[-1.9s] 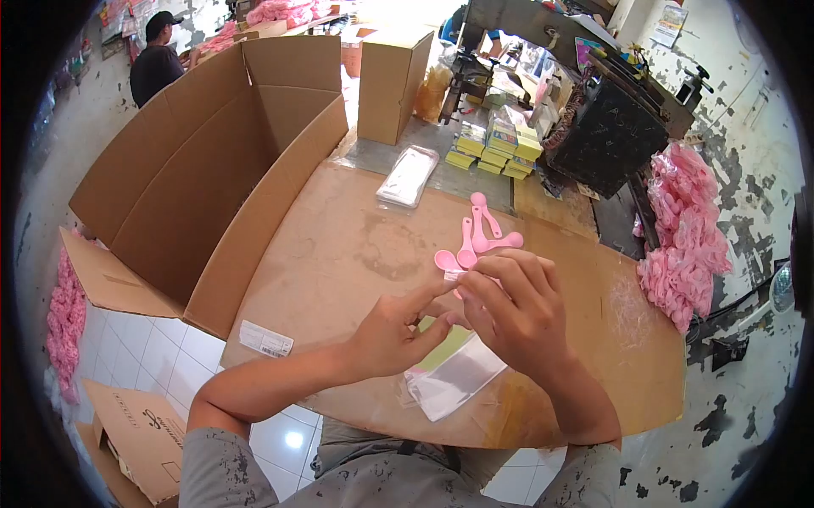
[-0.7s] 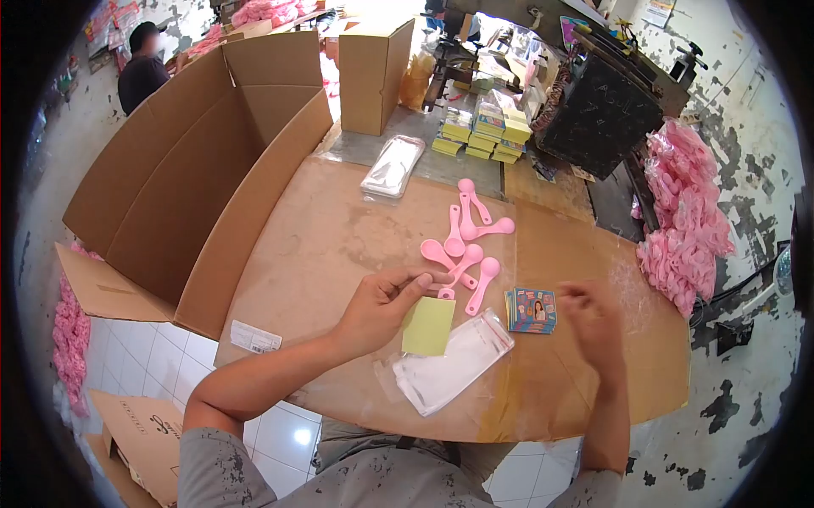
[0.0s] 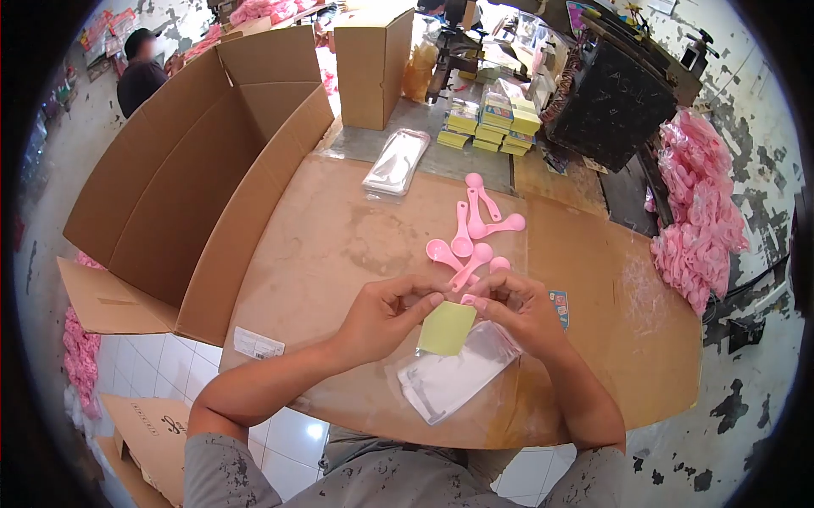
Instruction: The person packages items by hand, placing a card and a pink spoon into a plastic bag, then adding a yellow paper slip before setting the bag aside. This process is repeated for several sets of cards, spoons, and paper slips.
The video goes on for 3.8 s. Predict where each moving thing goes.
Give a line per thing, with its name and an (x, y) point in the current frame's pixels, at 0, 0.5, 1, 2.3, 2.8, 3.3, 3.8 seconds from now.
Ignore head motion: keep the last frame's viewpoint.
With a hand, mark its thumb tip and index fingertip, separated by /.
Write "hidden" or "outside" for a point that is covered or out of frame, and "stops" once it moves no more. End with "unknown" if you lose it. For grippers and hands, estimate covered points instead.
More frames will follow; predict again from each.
clear packet with yellow-backed card and spoon: (446, 328) (451, 324) (450, 322) (228, 144) hidden hidden hidden
blue picture card with yellow back: (560, 306) (560, 306) (560, 306) (560, 306) (552, 303) (511, 328) (518, 313)
clear plastic bag: (460, 372) (460, 372) (460, 372) (460, 372) (460, 372) (456, 363) (440, 355)
left hand: (436, 303)/(449, 292) (424, 304)/(439, 292) (424, 296)/(437, 286) (377, 236)/(380, 213) (457, 344)/(459, 322) (448, 331)/(454, 315) (448, 325)/(454, 298)
right hand: (474, 304)/(470, 296) (487, 306)/(478, 298) (490, 298)/(481, 293) (561, 276)/(562, 253) (560, 300)/(565, 293) (528, 328)/(523, 322) (536, 316)/(531, 305)

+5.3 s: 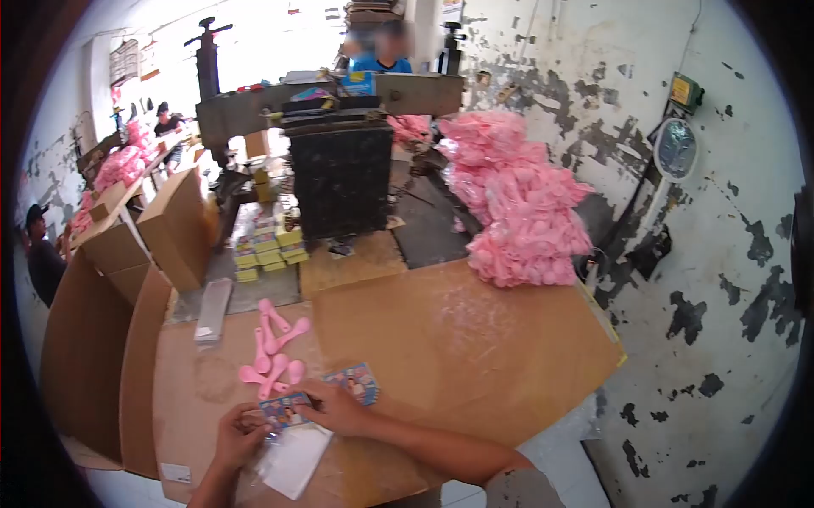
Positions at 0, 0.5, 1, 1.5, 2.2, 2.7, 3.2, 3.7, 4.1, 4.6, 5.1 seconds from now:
blue picture card with yellow back: (285, 410) (287, 406) (287, 402) (285, 409) (292, 429) (282, 434) (273, 438) (267, 439) (251, 433) (257, 438) (263, 446)
clear plastic bag: (272, 447) (278, 448) (274, 445) (274, 448) (281, 447) (276, 450) (268, 444) (266, 440) (250, 431) (255, 438) (262, 446)
pink plastic spoon: (294, 375) (294, 375) (294, 375) (294, 375) (294, 375) (294, 375) (294, 375) (294, 375) (295, 391) (275, 373) (273, 385)
left hand: (268, 430)/(258, 407) (273, 430)/(267, 412) (268, 428)/(262, 409) (268, 425)/(262, 406) (273, 430)/(264, 406) (273, 422)/(268, 402) (270, 435)/(270, 413) (262, 425)/(264, 411) (245, 409)/(250, 397) (254, 417)/(255, 398) (260, 421)/(264, 402)
right hand: (296, 409)/(285, 389) (301, 404)/(289, 386) (299, 400)/(288, 383) (299, 405)/(288, 388) (299, 425)/(283, 410) (288, 420)/(284, 402) (283, 435)/(278, 418) (312, 390)/(310, 386) (296, 400)/(278, 393) (256, 369)/(250, 340) (258, 378)/(249, 350)

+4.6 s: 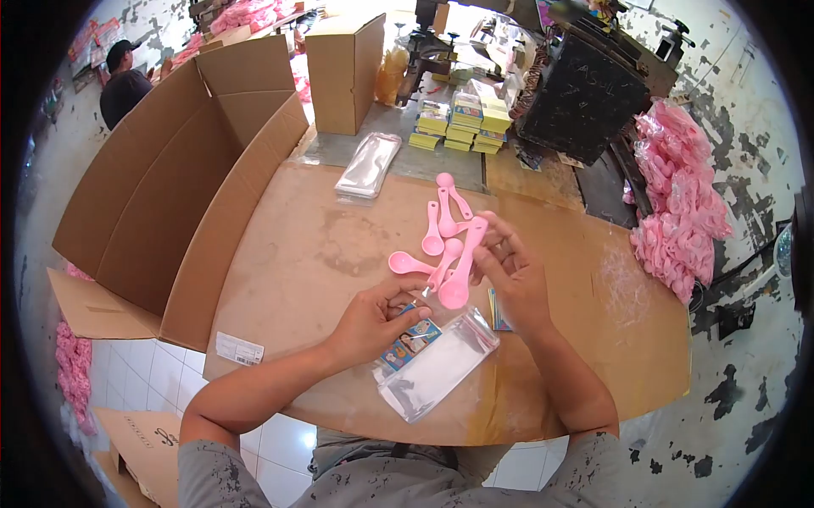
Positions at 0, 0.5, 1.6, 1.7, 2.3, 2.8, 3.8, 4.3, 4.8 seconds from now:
blue picture card with yellow back: (410, 338) (410, 349) (396, 353) (395, 357) (408, 358) (419, 360) (418, 331) (423, 333) (427, 331)
clear plastic bag: (408, 338) (410, 349) (398, 350) (398, 353) (415, 339) (418, 349) (418, 328) (424, 329) (427, 329)
pink plastic spoon: (464, 263) (456, 276) (398, 353) (397, 356) (419, 336) hidden hidden hidden hidden
left hand: (424, 311)/(431, 286) (428, 318)/(437, 295) (425, 311)/(437, 298) (426, 315)/(439, 301) (432, 355)/(445, 294) (424, 338)/(430, 288) (408, 293)/(422, 281) (412, 296)/(423, 293) (416, 301)/(423, 290)
right hand: (476, 252)/(478, 215) (472, 264)/(470, 226) (459, 287)/(452, 275) (453, 304)/(444, 294) (454, 312)/(451, 293) (437, 307)/(436, 292) (648, 310)/(649, 295) (489, 322)/(488, 289) (449, 302)/(442, 291)

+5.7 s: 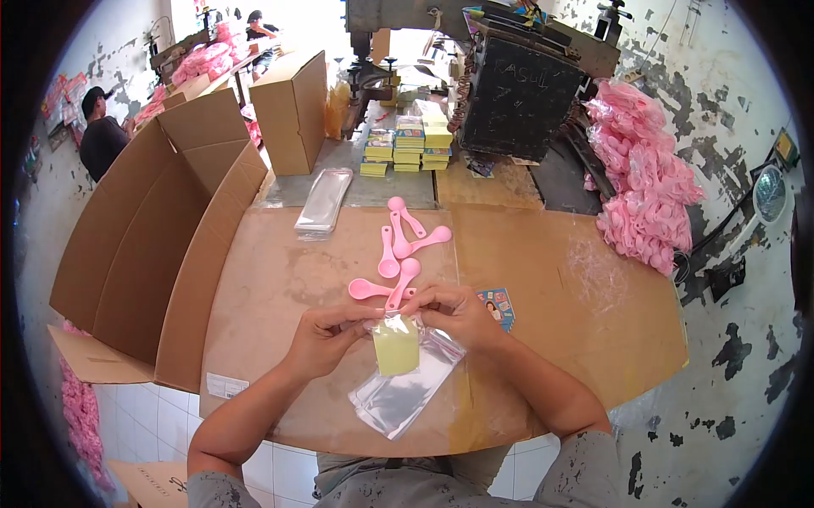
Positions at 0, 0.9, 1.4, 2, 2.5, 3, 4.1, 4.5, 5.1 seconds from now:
blue picture card with yellow back: (397, 347) (389, 336) (245, 199) hidden hidden hidden hidden hidden hidden
clear plastic bag: (397, 344) (389, 333) (245, 199) hidden hidden hidden hidden hidden hidden
blue picture card with yellow back: (496, 307) (496, 307) (496, 307) (496, 307) (444, 326) (441, 314) (375, 354) (365, 347) (364, 363)
clear plastic bag: (407, 387) (407, 387) (407, 387) (407, 387) (400, 378) (397, 376) (382, 357) (376, 351) (375, 365)
pink plastic spoon: (403, 282) (403, 282) (403, 282) (403, 282) (403, 282) (403, 282) (403, 282) (396, 288) (402, 308)
left hand: (368, 326)/(380, 312) (366, 316)/(374, 300) (250, 247)/(256, 230) (406, 356)/(399, 338) (393, 344)/(394, 334) (394, 340)/(391, 321) (386, 338)/(383, 304) (380, 332)/(378, 299) (383, 334)/(393, 314)
right hand: (415, 319)/(403, 311) (406, 323)/(399, 307) (441, 317)/(433, 293) (486, 305)/(484, 290) (462, 328)/(458, 320) (459, 320)/(455, 296) (404, 320)/(395, 308) (405, 291)/(392, 273) (405, 290)/(402, 269)

